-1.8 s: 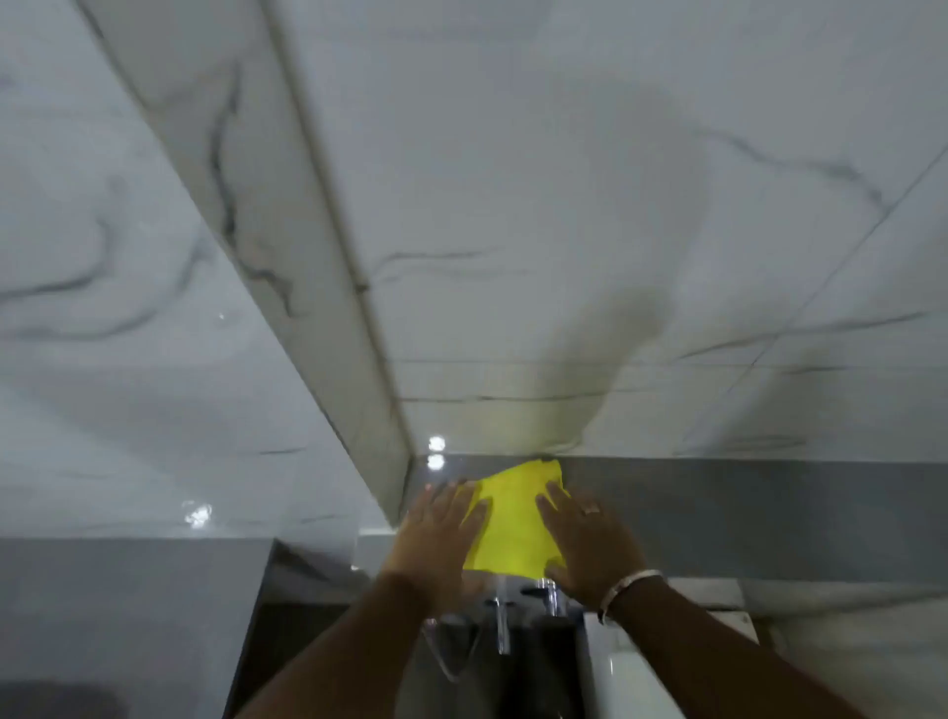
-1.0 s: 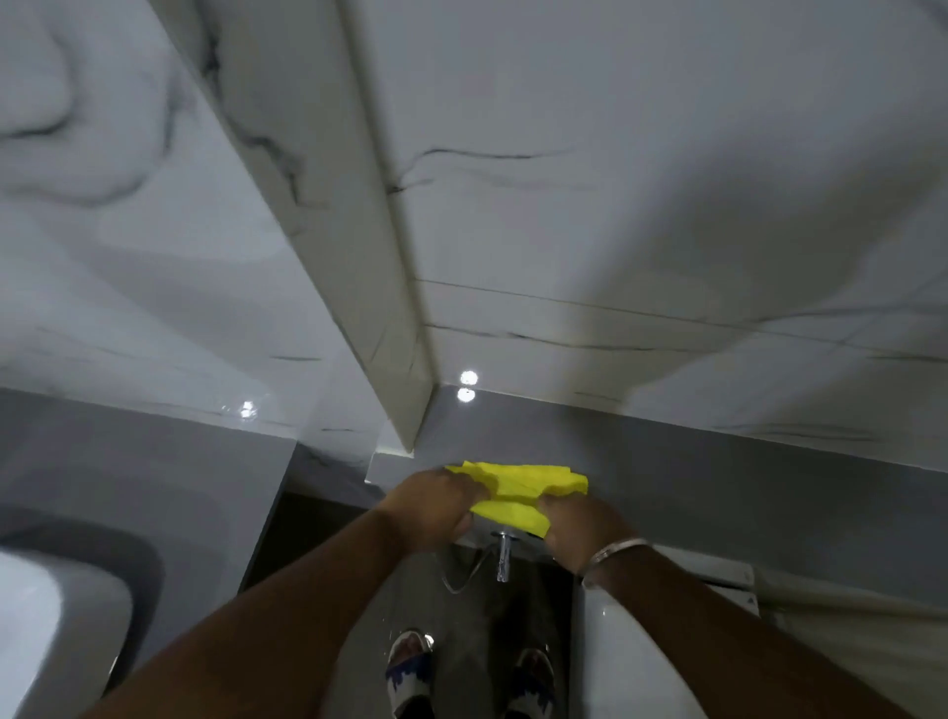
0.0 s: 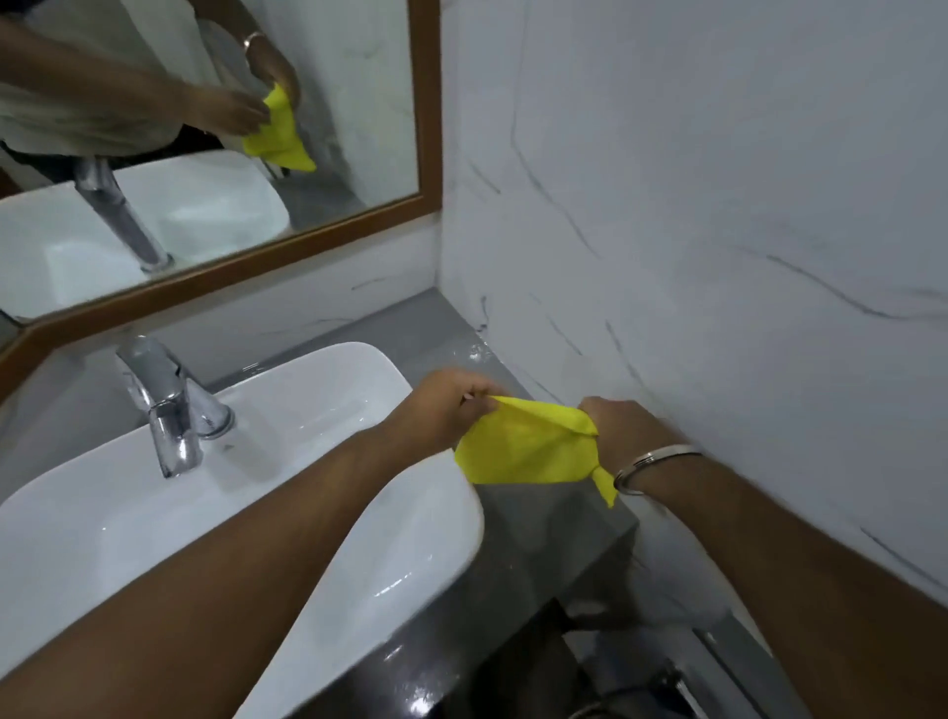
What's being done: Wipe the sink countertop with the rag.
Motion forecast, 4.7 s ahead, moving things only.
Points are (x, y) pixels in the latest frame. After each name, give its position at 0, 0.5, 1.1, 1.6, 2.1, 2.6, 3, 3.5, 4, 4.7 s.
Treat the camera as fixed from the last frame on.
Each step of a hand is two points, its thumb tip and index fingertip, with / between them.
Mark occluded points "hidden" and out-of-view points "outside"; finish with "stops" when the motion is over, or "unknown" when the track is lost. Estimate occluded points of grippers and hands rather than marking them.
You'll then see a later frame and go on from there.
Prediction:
yellow rag: (530, 445) (493, 428) (472, 375) (457, 359) (473, 384) (488, 386) (531, 460) (577, 506) (574, 500) (529, 565)
left hand: (493, 405)/(502, 405) (458, 409)/(450, 371) (457, 436)/(416, 358) (458, 437)/(417, 358) (457, 435)/(415, 359) (456, 432)/(417, 359) (454, 433)/(416, 361) (497, 530)/(476, 445) (492, 547)/(488, 464) (433, 595)/(374, 518)
right hand: (584, 437)/(587, 433) (521, 449)/(517, 405) (434, 398)/(427, 379) (417, 364)/(415, 339) (432, 394)/(430, 367) (456, 385)/(452, 364) (508, 465)/(493, 443) (537, 506)/(534, 472) (530, 496)/(535, 467) (485, 582)/(474, 544)

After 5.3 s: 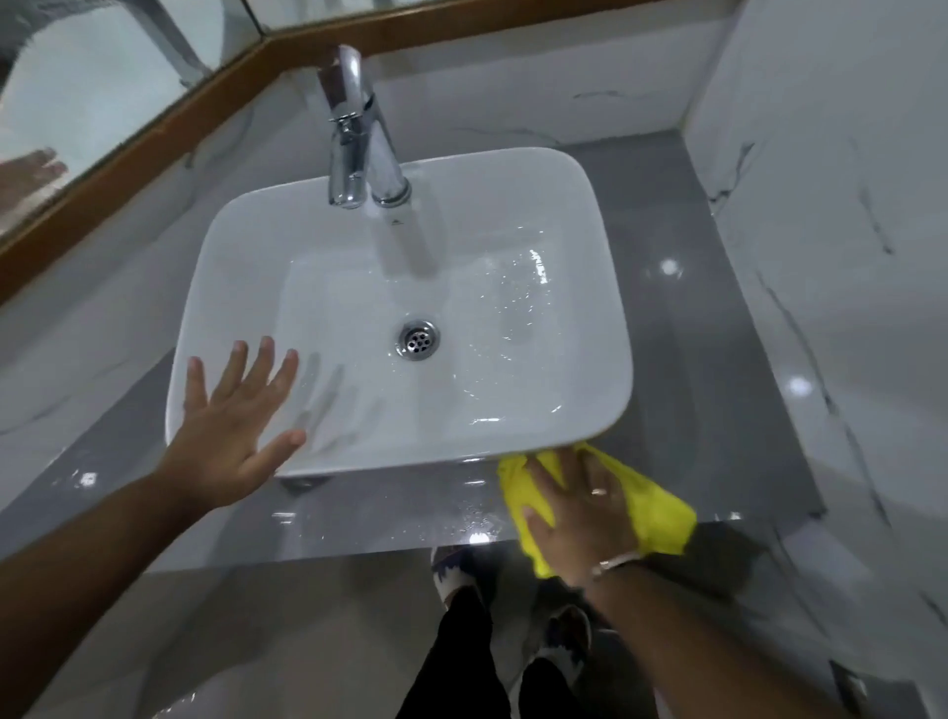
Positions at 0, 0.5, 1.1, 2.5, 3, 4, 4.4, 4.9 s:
yellow rag: (590, 504) (417, 533) (281, 543) (687, 490) (711, 464) (684, 363) (691, 297) (575, 505)
left hand: (303, 425)/(292, 357) (297, 426)/(278, 350) (240, 439)/(243, 361) (248, 430)/(254, 364) (537, 468)/(530, 349) (544, 500)/(571, 393) (546, 500)/(571, 384) (403, 461)/(397, 372)
right hand: (546, 504)/(553, 452) (344, 553)/(351, 499) (218, 578)/(218, 527) (622, 488)/(638, 459) (645, 440)/(667, 423) (609, 397)/(600, 349) (630, 310)/(641, 270) (512, 498)/(532, 461)

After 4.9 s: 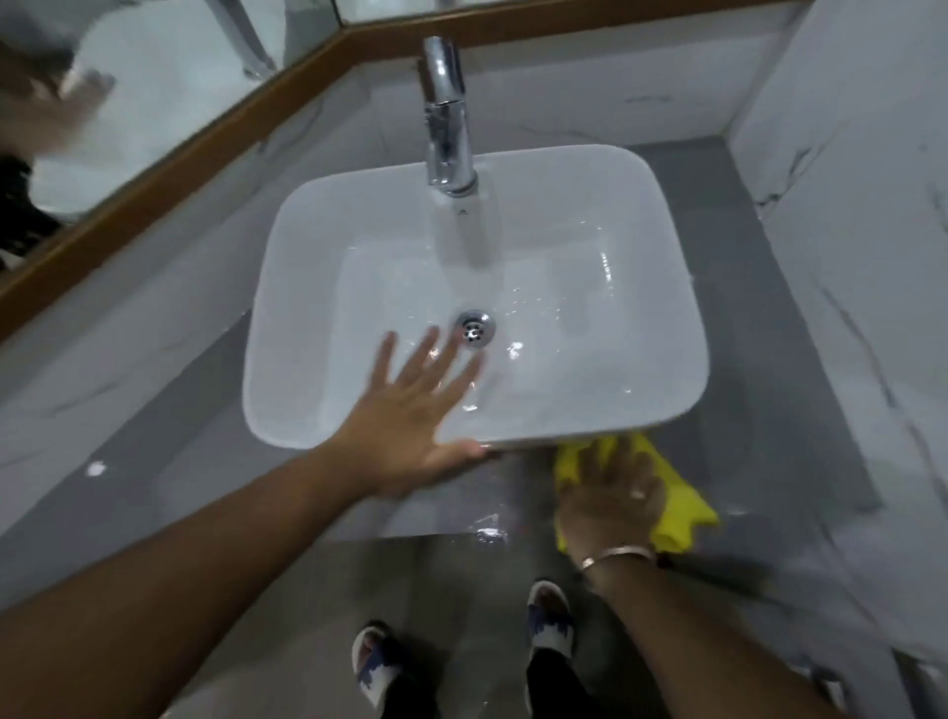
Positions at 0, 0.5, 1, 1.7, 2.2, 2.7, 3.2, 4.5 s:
yellow rag: (630, 492) (533, 502) (431, 501) (255, 492) (262, 490) (236, 383) (233, 384) (279, 481)
left hand: (481, 437)/(470, 352) (265, 380)/(280, 327) (276, 384)/(288, 331) (151, 410)/(159, 363) (249, 510)/(231, 469) (251, 403)/(239, 371) (241, 403)/(221, 369) (306, 517)/(300, 462)
right hand: (567, 483)/(583, 449) (448, 503)/(473, 473) (367, 493)/(403, 467) (180, 515)/(199, 465) (188, 405)/(200, 333) (198, 385)/(225, 336) (195, 389)/(229, 341) (216, 499)/(214, 455)

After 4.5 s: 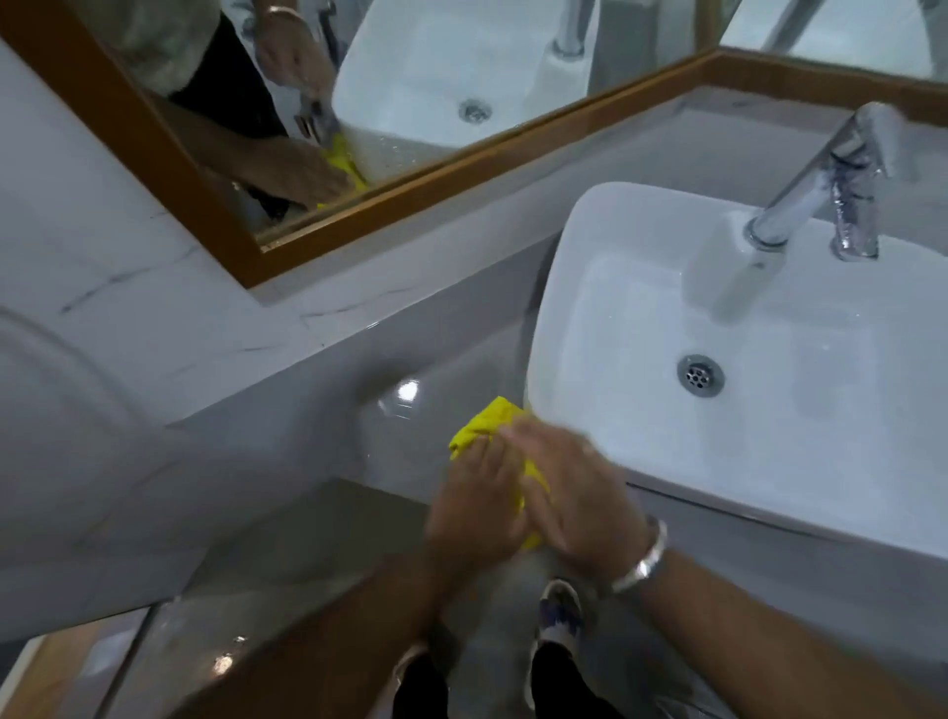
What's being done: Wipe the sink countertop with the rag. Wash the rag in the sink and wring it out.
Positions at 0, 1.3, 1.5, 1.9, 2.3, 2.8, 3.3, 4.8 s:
yellow rag: (496, 460) (869, 390) outside (947, 401) (790, 370) (759, 385) (764, 375) outside
left hand: (523, 506)/(516, 448) (842, 358)/(839, 312) (877, 290)/outside (835, 368)/(835, 361) (841, 377)/(826, 378) (819, 388)/(821, 395) (746, 383)/(751, 380) outside
right hand: (523, 477)/(520, 431) (908, 472)/(770, 411) outside/(903, 353) (912, 438)/outside (820, 339)/(813, 330) (791, 345)/(790, 341) (765, 388)/(788, 387) outside

